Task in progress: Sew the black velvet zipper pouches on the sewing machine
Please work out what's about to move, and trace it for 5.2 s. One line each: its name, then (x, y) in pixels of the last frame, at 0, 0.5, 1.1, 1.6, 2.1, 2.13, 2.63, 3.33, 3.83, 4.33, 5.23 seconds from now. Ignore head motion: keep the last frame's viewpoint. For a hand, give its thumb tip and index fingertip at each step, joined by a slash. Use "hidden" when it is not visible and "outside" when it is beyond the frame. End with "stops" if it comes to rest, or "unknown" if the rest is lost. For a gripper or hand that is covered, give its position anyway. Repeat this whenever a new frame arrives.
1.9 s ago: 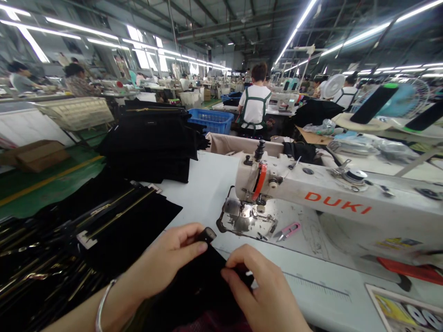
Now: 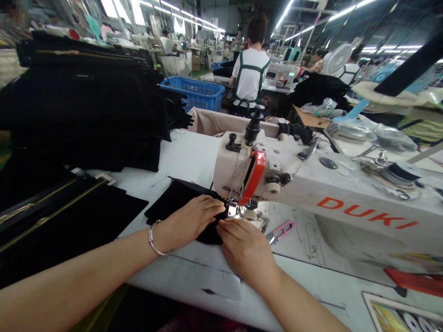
black velvet zipper pouch: (186, 210) (188, 210) (188, 208) (191, 202) (192, 200) (192, 201) (196, 189) (199, 181) (181, 202) (196, 259) (201, 245)
left hand: (218, 223)/(229, 212) (211, 230)/(224, 224) (214, 235)/(229, 234) (217, 235)/(225, 235) (218, 234)/(223, 236) (217, 234)/(223, 235) (220, 217)/(225, 219) (218, 202)/(226, 204) (214, 209)/(226, 213) (215, 211)/(224, 217) (203, 306)/(218, 296)
right hand: (225, 238)/(215, 230) (245, 219)/(243, 216) (226, 249)/(223, 249) (228, 247)/(223, 244) (229, 248)/(223, 243) (229, 249)/(223, 243) (228, 243)/(224, 222) (228, 239)/(224, 221) (229, 239)/(223, 224) (232, 245)/(217, 225) (224, 313)/(215, 310)

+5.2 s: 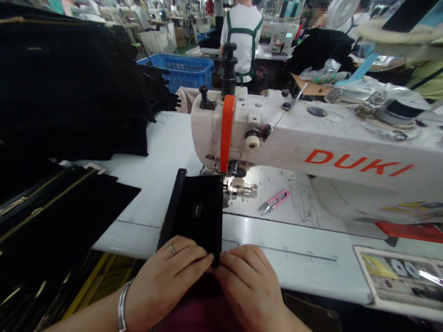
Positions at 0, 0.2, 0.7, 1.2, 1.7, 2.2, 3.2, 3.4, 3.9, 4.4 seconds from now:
black velvet zipper pouch: (196, 219) (195, 221) (194, 215) (198, 194) (199, 175) (198, 158) (195, 154) (182, 205) (181, 202) (183, 179)
left hand: (201, 270)/(215, 261) (204, 268)/(216, 260) (202, 264)/(211, 264) (205, 231)/(214, 233) (211, 205)/(218, 205) (217, 183)/(220, 187) unknown
right hand: (221, 274)/(212, 272) (222, 277)/(213, 274) (220, 275)/(211, 267) (220, 248)/(210, 237) (225, 221)/(218, 210) (227, 206)/(223, 191) (226, 205)/(222, 192) (229, 204)/(221, 194) (232, 210)/(219, 203) (234, 204)/(221, 191)

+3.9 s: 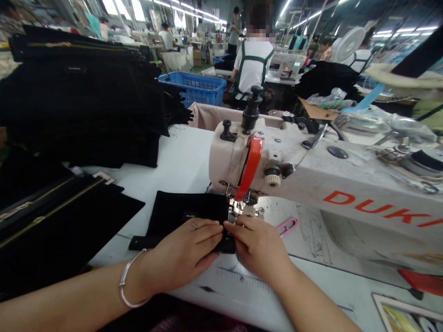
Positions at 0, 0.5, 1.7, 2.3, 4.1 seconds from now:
black velvet zipper pouch: (186, 219) (190, 194) (194, 188) (194, 180) (189, 216)
left hand: (219, 253)/(228, 237) (221, 222)/(230, 212) (221, 216)/(225, 215) (226, 206)/(229, 208) unknown
right hand: (237, 233)/(224, 223) (239, 226)/(227, 210) (237, 222)/(234, 221) (236, 216)/(230, 213) (241, 215)/(229, 207)

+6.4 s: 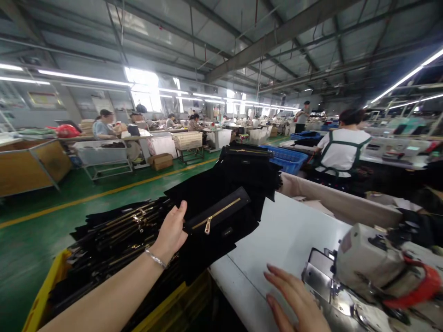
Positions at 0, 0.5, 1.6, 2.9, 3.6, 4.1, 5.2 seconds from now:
black velvet zipper pouch: (220, 231) (273, 318) outside (276, 267) (288, 271) (289, 268) (293, 271)
left hand: (190, 202)/(188, 212) (253, 283)/(252, 237) outside/(298, 326) (317, 274)/(316, 270) (322, 299)/(337, 298) (323, 298)/(339, 302) (326, 323)/(341, 329)

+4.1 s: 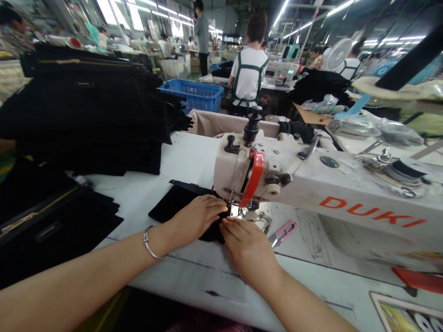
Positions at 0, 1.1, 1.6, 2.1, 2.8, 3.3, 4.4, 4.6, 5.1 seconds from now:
black velvet zipper pouch: (188, 210) (189, 212) (190, 211) (193, 205) (195, 198) (200, 181) (200, 262) (197, 253) (201, 237)
left hand: (220, 216)/(231, 211) (216, 237)/(228, 233) (217, 243)/(229, 239) (219, 238)/(229, 238) (220, 232)/(227, 232) (226, 210)/(228, 212) (218, 226)/(230, 219) (218, 219)/(229, 213) (191, 271)/(211, 254)
right hand: (227, 236)/(218, 226) (234, 247)/(229, 244) (231, 259)/(225, 258) (234, 251)/(225, 246) (234, 244)/(225, 233) (235, 235)/(229, 218) (236, 234)/(227, 228) (234, 234)/(226, 226) (237, 275)/(225, 268)

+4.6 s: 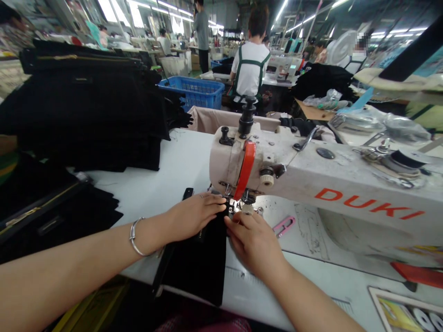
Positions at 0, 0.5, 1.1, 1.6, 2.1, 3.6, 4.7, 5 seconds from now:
black velvet zipper pouch: (195, 247) (199, 231) (199, 233) (198, 238) (198, 237) (208, 193) (205, 174) (188, 222)
left hand: (216, 214)/(227, 209) (188, 264)/(208, 248) (185, 267)/(210, 252) (204, 292)/(216, 286) (205, 294)/(217, 294) (216, 224)/(223, 227) (222, 199)/(227, 200) (222, 213)/(226, 213)
right hand: (231, 229)/(224, 221) (234, 268)/(222, 261) (217, 284)/(211, 277) (225, 304)/(216, 299) (225, 309)/(214, 305) (231, 240)/(223, 227) (232, 225)/(227, 211) (233, 225)/(227, 215)

